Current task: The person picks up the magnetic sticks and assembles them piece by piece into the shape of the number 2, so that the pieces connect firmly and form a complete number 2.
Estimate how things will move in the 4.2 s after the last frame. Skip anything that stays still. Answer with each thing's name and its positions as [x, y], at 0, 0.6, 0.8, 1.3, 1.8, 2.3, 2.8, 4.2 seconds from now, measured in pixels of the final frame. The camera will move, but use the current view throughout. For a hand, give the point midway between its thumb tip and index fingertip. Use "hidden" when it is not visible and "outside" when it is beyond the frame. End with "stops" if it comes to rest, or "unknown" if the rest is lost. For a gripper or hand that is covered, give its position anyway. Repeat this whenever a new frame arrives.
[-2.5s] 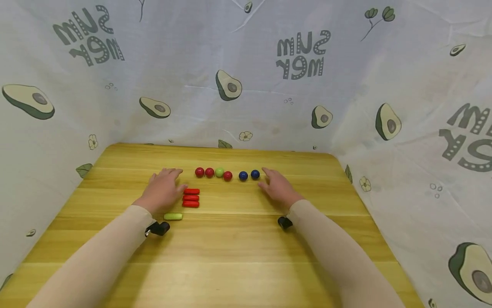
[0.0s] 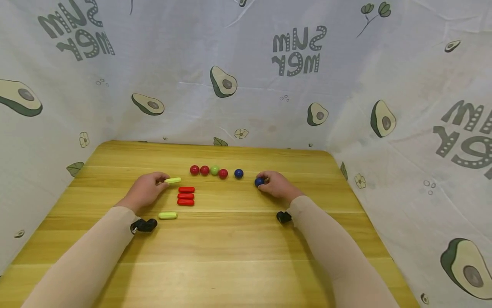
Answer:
yellow-green magnetic stick: [173, 181] [195, 179] [203, 180] [218, 181] [230, 182] [237, 183] [243, 183] [246, 184]
left hand: [176, 182] [200, 182] [208, 182] [222, 183] [235, 183] [243, 184] [248, 185] [244, 180]

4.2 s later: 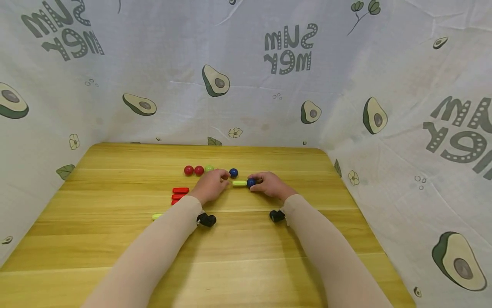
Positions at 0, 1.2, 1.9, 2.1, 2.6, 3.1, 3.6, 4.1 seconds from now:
left hand: [238, 180] [198, 169] [197, 169] [197, 169] [197, 170] [196, 170] [196, 172] [200, 174]

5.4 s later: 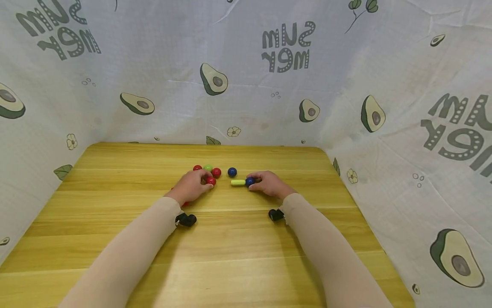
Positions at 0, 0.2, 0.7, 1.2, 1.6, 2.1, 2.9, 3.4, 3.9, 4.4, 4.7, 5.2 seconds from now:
red magnetic ball: [211, 181] [215, 182] [220, 182] [225, 182] [226, 182] [226, 182] stops
left hand: [221, 183] [224, 184] [230, 183] [234, 184] [235, 184] [235, 184] [233, 183] [216, 182] [191, 187] stops

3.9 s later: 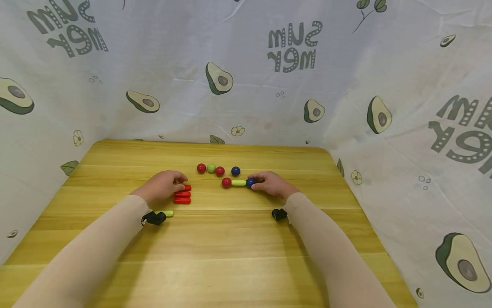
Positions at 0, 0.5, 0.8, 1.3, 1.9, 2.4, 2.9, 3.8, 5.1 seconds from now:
red magnetic stick: [185, 187] [185, 187] [185, 187] [186, 186] [199, 182] [223, 192] [238, 196] [247, 195] [250, 194]
left hand: [194, 186] [191, 189] [191, 188] [193, 188] [206, 184] [231, 195] [247, 198] [256, 196] [259, 194]

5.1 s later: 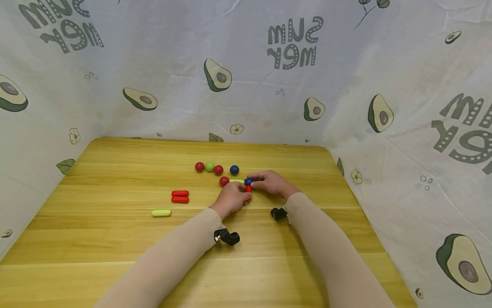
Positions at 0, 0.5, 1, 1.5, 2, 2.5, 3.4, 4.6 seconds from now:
left hand: [258, 193] [259, 194] [259, 194] [260, 194] [259, 195] [258, 196] [216, 165] [208, 165]

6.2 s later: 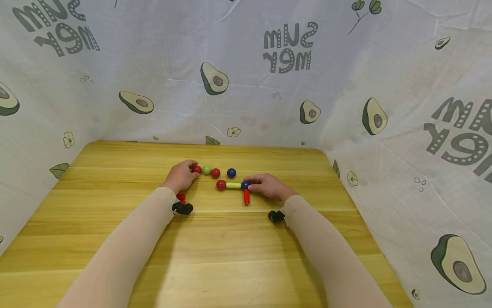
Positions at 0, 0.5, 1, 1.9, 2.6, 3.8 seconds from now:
red magnetic ball: [197, 170] [196, 170] [195, 172] [215, 195] [231, 209] [240, 210]
left hand: [206, 169] [206, 169] [204, 170] [226, 198] [241, 211] [252, 212]

